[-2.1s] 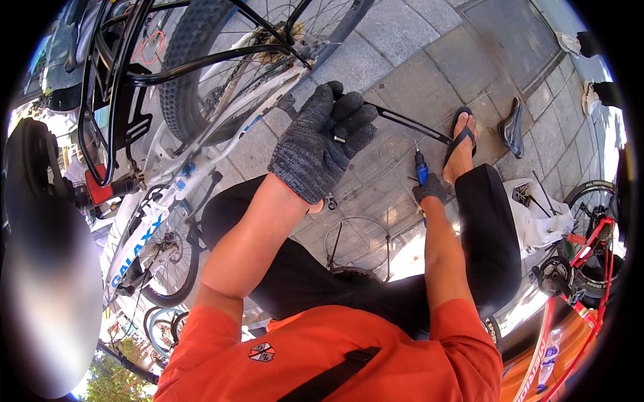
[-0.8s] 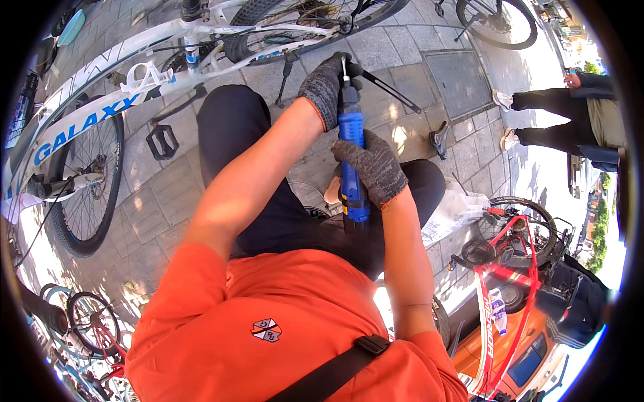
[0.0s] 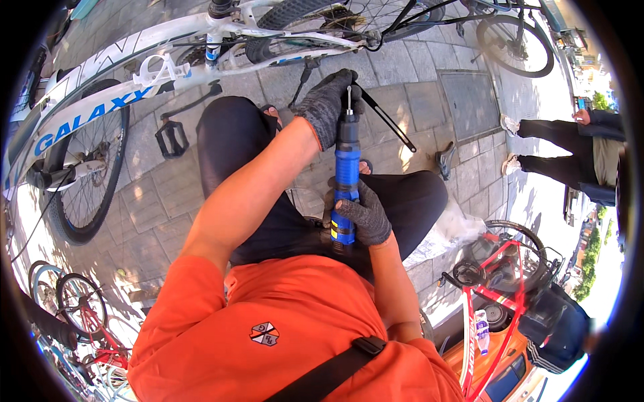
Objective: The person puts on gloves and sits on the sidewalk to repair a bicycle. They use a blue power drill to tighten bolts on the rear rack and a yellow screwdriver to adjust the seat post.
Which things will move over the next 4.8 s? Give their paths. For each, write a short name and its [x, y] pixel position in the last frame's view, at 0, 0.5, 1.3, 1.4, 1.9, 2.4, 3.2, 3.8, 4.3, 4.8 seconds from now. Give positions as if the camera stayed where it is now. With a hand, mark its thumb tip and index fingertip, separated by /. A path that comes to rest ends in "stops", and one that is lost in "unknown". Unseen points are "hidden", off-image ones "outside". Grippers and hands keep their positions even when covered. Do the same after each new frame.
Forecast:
blue power drill: [346, 176] [395, 161] [389, 147] [405, 145] [418, 151] [410, 141] [375, 136] [313, 181] [269, 155] [264, 148]
black slotted metal bracket: [385, 119] [395, 117] [364, 128] [359, 147] [368, 165] [356, 165] [336, 166] [282, 86] [293, 55] [292, 53]
left hand: [348, 73]/[355, 80] [359, 76]/[369, 81] [371, 100]/[368, 101] [376, 103]/[372, 102] [391, 143]/[395, 133] [375, 140]/[391, 113] [344, 138]/[339, 133] [278, 44]/[279, 39] [270, 47]/[266, 40] [269, 50]/[265, 41]
right hand: [341, 205]/[333, 185] [395, 141]/[389, 127] [371, 142]/[378, 133] [385, 140]/[397, 131] [396, 144]/[405, 138] [392, 141]/[409, 131] [355, 128]/[366, 122] [297, 211]/[301, 160] [248, 177]/[261, 144] [246, 160]/[255, 140]

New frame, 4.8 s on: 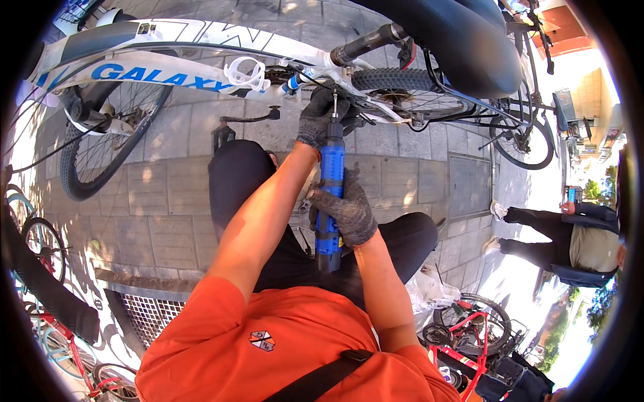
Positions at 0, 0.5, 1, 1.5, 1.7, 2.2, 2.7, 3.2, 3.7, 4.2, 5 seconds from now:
blue power drill: [330, 189] [331, 187] [326, 182] [325, 178] [325, 177] [317, 174] [318, 174] [318, 174] [321, 171] [327, 178] [321, 177]
black slotted metal bracket: [362, 115] [360, 115] [360, 115] [361, 121] [364, 120] [361, 123] [359, 123] [358, 121] [360, 111] [356, 109] [370, 103]
left hand: [346, 104]/[344, 94] [344, 106]/[341, 93] [345, 103]/[344, 95] [344, 101]/[341, 93] [346, 98]/[345, 92] [336, 92]/[338, 89] [332, 92]/[334, 88] [330, 91]/[333, 89] [332, 89]/[336, 85] [330, 73]/[337, 80] [331, 65]/[349, 78]
right hand: [315, 194]/[320, 179] [320, 188]/[323, 177] [317, 179]/[318, 162] [311, 174]/[316, 164] [312, 174]/[316, 160] [300, 171]/[311, 162] [302, 172]/[312, 161] [300, 171]/[311, 163] [298, 160]/[319, 149] [306, 178]/[316, 163] [305, 179]/[313, 159]

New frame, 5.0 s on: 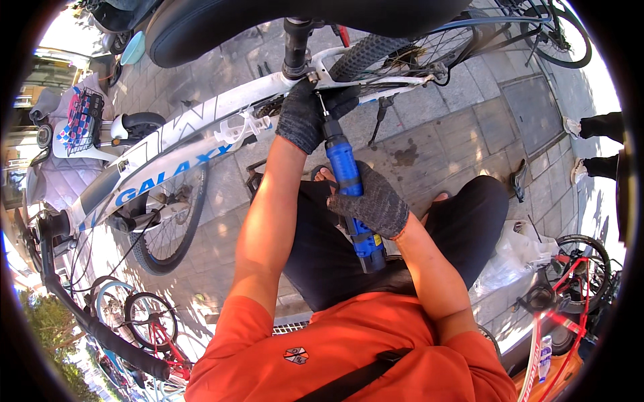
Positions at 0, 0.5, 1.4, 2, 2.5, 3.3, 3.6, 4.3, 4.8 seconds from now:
blue power drill: [350, 191] [349, 192] [345, 192] [342, 191] [345, 190] [417, 210] [424, 216] [405, 208] [410, 200]
black slotted metal bracket: [370, 86] [370, 87] [369, 86] [368, 89] [366, 93] [358, 91] [354, 55] [366, 48] [340, 58]
left hand: [306, 73]/[336, 73] [310, 71]/[338, 74] [311, 84]/[337, 76] [313, 87]/[337, 79] [314, 86]/[339, 81] [361, 84]/[363, 90] [346, 58]/[367, 64] [358, 50]/[373, 53] [359, 60]/[336, 67]
right hand: [331, 202]/[338, 175] [331, 203]/[333, 175] [329, 191]/[326, 171] [321, 205]/[322, 177] [327, 207]/[325, 181] [398, 207]/[404, 195] [409, 209]/[414, 200] [396, 200]/[402, 203] [398, 197]/[406, 197]

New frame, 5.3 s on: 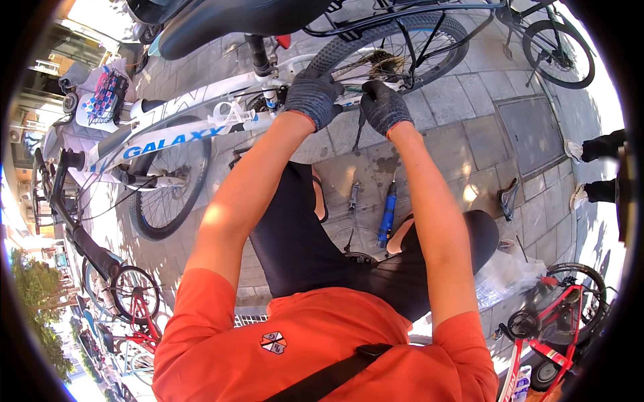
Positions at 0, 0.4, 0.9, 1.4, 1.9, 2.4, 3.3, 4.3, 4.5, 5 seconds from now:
black slotted metal bracket: [310, 89] [300, 107] [315, 89] [356, 52] [358, 44] [357, 41] hidden hidden hidden hidden
left hand: [336, 101]/[337, 88] [355, 104]/[356, 93] [365, 96]/[368, 84] [346, 55]/[345, 46] [347, 45]/[339, 42] [344, 43]/[339, 39] [333, 38]/[328, 33] [322, 31]/[315, 29] [323, 31]/[319, 28] [305, 39]/[302, 37]
right hand: [368, 94]/[371, 87] [334, 127]/[338, 118] [367, 100]/[365, 97] [404, 41]/[415, 32] [404, 33]/[410, 29] [399, 37]/[405, 31] [398, 45]/[403, 36] [442, 252]/[437, 253] [457, 235]/[456, 235] [423, 194]/[420, 185]

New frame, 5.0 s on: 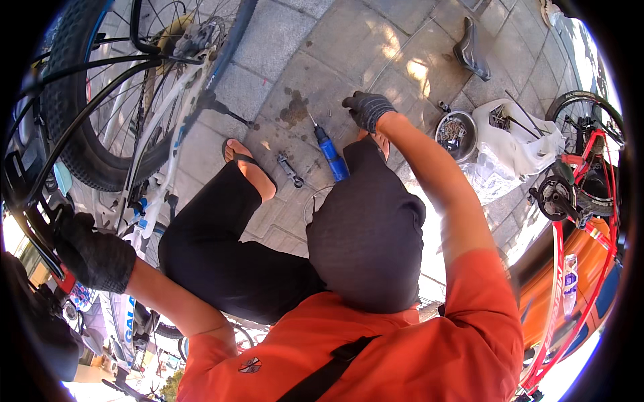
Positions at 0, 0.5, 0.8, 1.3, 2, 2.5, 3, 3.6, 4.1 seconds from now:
left hand: [68, 219]/[67, 209] [59, 224]/[64, 212] [67, 212]/[66, 209] [53, 220]/[57, 208] [53, 221]/[58, 210] [57, 226]/[62, 216] [54, 221]/[62, 212] [57, 219]/[57, 212] [64, 222]/[65, 218]
right hand: [358, 112]/[349, 102] [334, 117]/[334, 111] [398, 119]/[394, 118] [448, 124]/[450, 125] [444, 120]/[443, 121] [433, 123]/[427, 123] [433, 125]/[432, 124] [438, 115]/[440, 118] [438, 119]/[440, 117]

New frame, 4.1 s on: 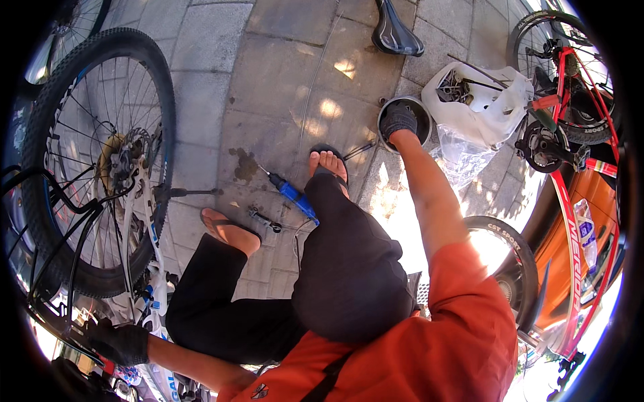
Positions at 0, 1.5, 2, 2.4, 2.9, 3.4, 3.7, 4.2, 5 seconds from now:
black slotted metal bracket: hidden hidden hidden [151, 293] [148, 293] [134, 297] [130, 333] [130, 336] [114, 310]
left hand: [94, 327]/[94, 323] [99, 267]/[112, 256] [97, 285]/[93, 278] [120, 269]/[135, 263] [125, 268]/[133, 257] [127, 279]/[137, 276] [101, 301]/[105, 304] [102, 304]/[101, 309] [112, 291]/[111, 290]
right hand: [387, 115]/[390, 111] [142, 324]/[130, 309] [125, 316]/[115, 301] [136, 299]/[126, 282] [161, 280]/[161, 264] [157, 292]/[151, 275] [118, 306]/[108, 290] [95, 314]/[89, 304] [90, 301]/[87, 285]

